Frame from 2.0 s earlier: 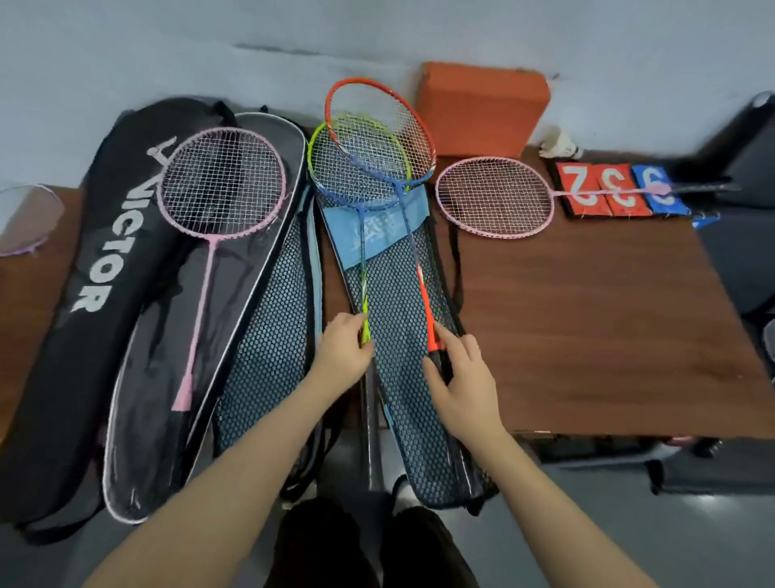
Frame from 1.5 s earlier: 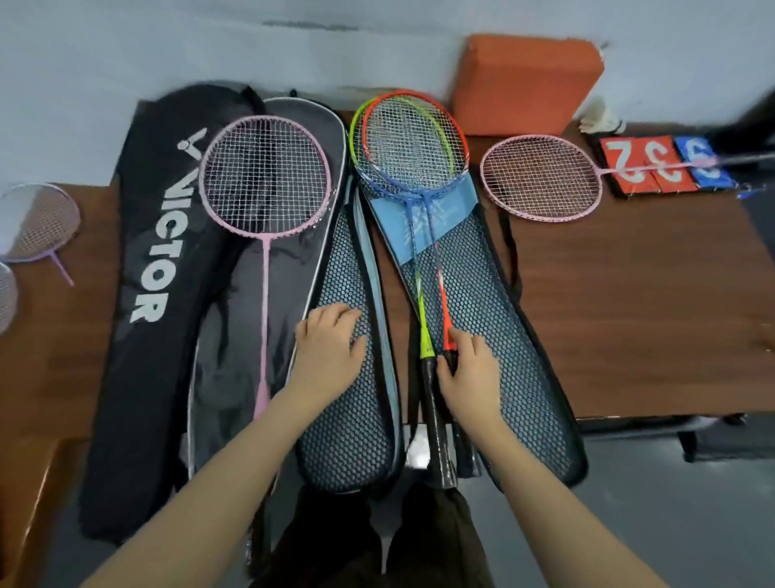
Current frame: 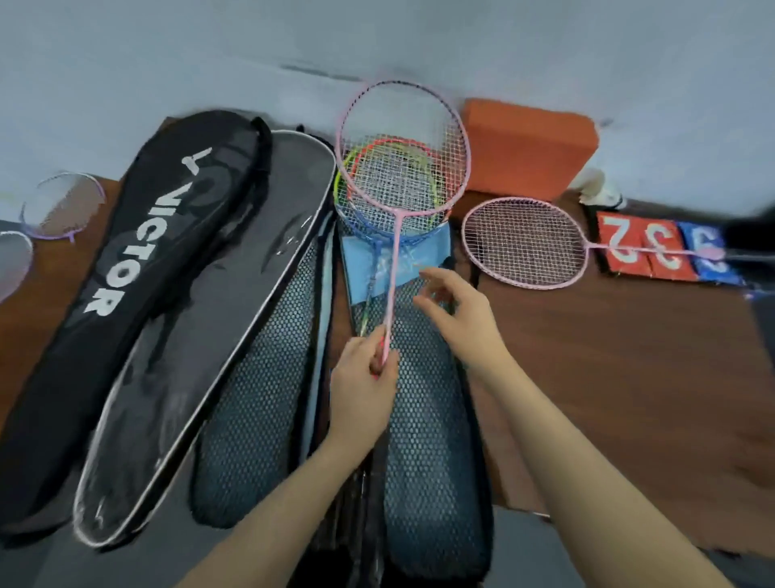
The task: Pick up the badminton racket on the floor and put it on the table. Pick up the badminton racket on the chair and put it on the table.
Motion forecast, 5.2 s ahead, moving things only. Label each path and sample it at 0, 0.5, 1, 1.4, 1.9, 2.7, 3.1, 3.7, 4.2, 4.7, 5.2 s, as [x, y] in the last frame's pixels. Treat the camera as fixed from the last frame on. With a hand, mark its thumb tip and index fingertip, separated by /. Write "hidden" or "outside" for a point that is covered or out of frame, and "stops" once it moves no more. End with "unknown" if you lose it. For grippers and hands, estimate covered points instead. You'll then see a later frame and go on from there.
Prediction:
pink badminton racket: [395, 257] [400, 270] [392, 270] [380, 278] [377, 287] stops
pink badminton racket: [618, 247] [618, 247] [598, 264] [569, 349] [555, 395] [545, 378] [454, 328] [390, 284] [391, 299] stops
left hand: [393, 351]/[387, 320] [429, 340]/[413, 316] [412, 342]/[401, 320] [389, 358]/[377, 334] [441, 364]/[436, 346] [497, 357]/[481, 324] [413, 321]/[401, 287] [358, 348]/[357, 319] [359, 358]/[359, 331] [514, 541]/[500, 502] outside
right hand: [416, 298]/[419, 274] [523, 298]/[528, 285] [505, 292]/[513, 294] [445, 315]/[456, 327] [490, 363]/[496, 345] [568, 400]/[556, 384] [458, 349]/[457, 329] [386, 300]/[393, 282] [412, 332]/[418, 313] [630, 557]/[619, 529] outside

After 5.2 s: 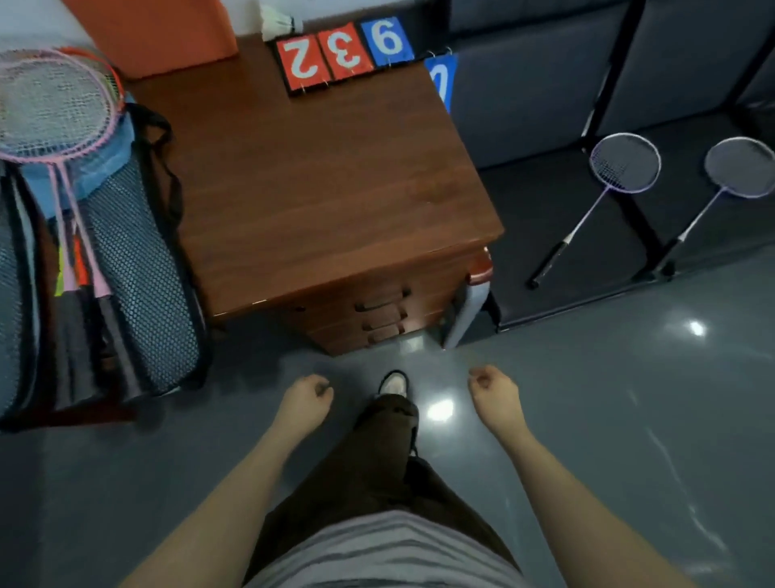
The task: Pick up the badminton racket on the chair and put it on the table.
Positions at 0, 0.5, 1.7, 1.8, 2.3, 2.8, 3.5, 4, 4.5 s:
purple and white badminton racket: [598, 200] [598, 200] [617, 190] [623, 187] [636, 156] [641, 75] [490, 92] [109, 110] outside
purple and white badminton racket: [714, 200] [714, 200] [730, 169] [729, 170] [741, 139] outside [704, 45] [182, 31] outside
left hand: [330, 389]/[328, 382] [466, 311]/[467, 313] [591, 247]/[595, 224] [597, 243]/[603, 219] [612, 219]/[616, 196] [615, 182]/[615, 147] [525, 292]/[509, 247] [193, 361]/[143, 324] outside
right hand: [475, 381]/[470, 373] [592, 319]/[580, 316] [657, 239]/[682, 232] [655, 241]/[681, 234] [673, 211]/[693, 205] [681, 175]/[715, 155] [615, 269]/[641, 213] [314, 309]/[320, 238] [77, 296]/[66, 233]

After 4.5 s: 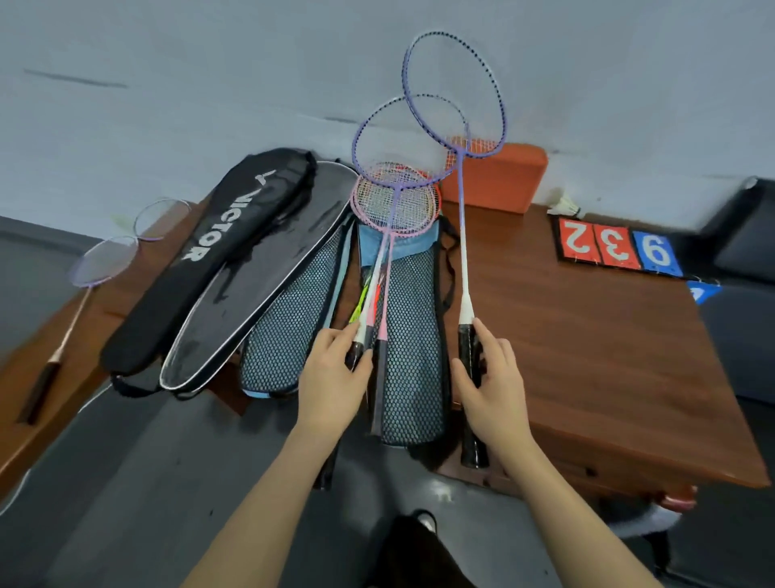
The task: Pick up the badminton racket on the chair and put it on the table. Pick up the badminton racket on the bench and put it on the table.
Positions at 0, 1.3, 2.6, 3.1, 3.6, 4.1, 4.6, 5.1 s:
purple and white badminton racket: [391, 221] [395, 244] [406, 253] stops
purple and white badminton racket: [461, 192] [424, 227] [413, 255] stops
purple and white badminton racket: [84, 301] [84, 301] [84, 301] [84, 301] [84, 301] [84, 301] [87, 292] [82, 281]
left hand: [370, 348]/[356, 315] [373, 319]/[372, 300] [236, 328]/[249, 319] outside outside [11, 335]/[19, 334] [72, 335]/[72, 320] [71, 315]/[72, 303]
right hand: [456, 359]/[476, 316] [396, 334]/[414, 305] [311, 342]/[308, 331] [105, 444]/[112, 437] [45, 404]/[49, 405] [73, 308]/[80, 305] [132, 302]/[145, 284] [158, 299]/[170, 282]

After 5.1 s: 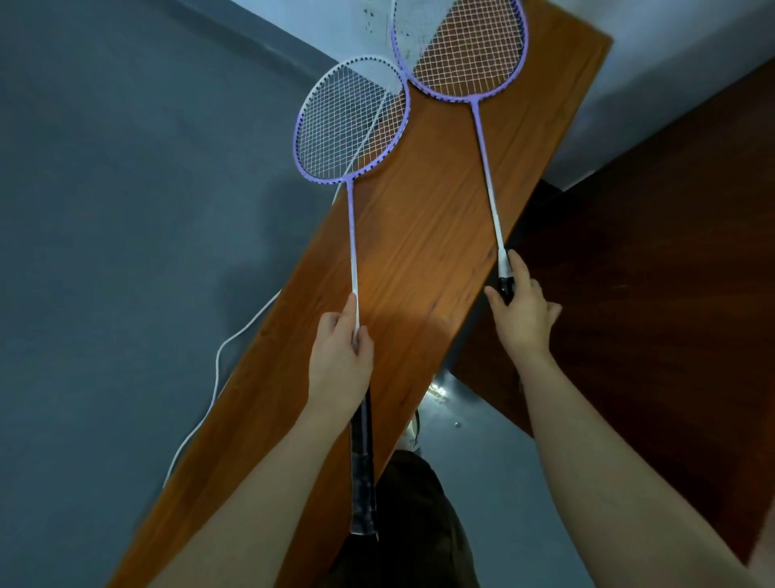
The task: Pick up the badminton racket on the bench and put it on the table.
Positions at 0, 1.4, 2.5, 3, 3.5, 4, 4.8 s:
purple and white badminton racket: [351, 218] hidden hidden outside outside outside outside
purple and white badminton racket: [482, 139] hidden hidden hidden outside outside outside

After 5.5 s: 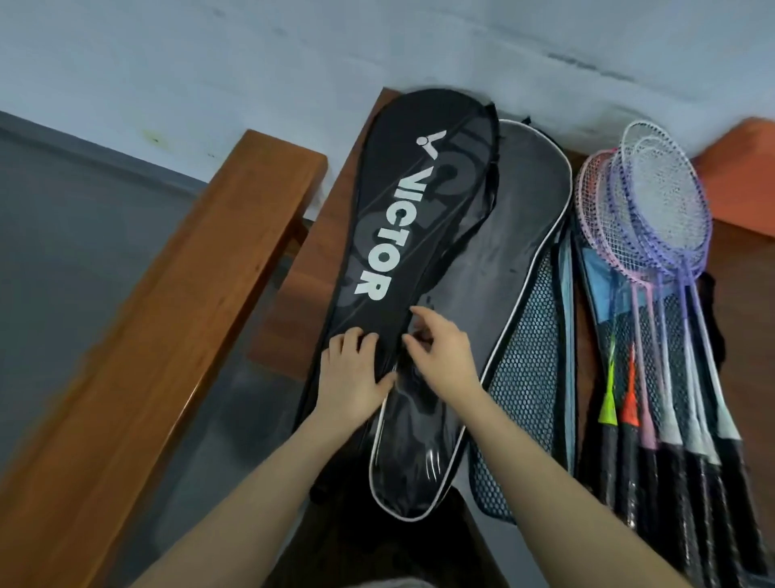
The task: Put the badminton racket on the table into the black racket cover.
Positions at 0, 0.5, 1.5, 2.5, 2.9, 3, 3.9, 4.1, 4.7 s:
black Victor racket cover: [381, 276] [367, 270] [366, 278] [520, 297] [569, 305] [570, 301] [561, 300] [560, 299] [552, 298]
left hand: [396, 372]/[374, 336] [356, 344]/[356, 317] [313, 309]/[326, 288] [513, 287]/[513, 240] [590, 287]/[599, 252] [588, 293]/[602, 261] [594, 320]/[605, 292] [592, 320]/[604, 291] [583, 321]/[594, 293]
right hand: [403, 336]/[409, 307] [397, 315]/[408, 291] [381, 297]/[423, 266] [590, 307]/[585, 272] [636, 330]/[637, 293] [629, 331]/[630, 296] [708, 361]/[711, 333] [714, 356]/[719, 330] [682, 342]/[708, 315]

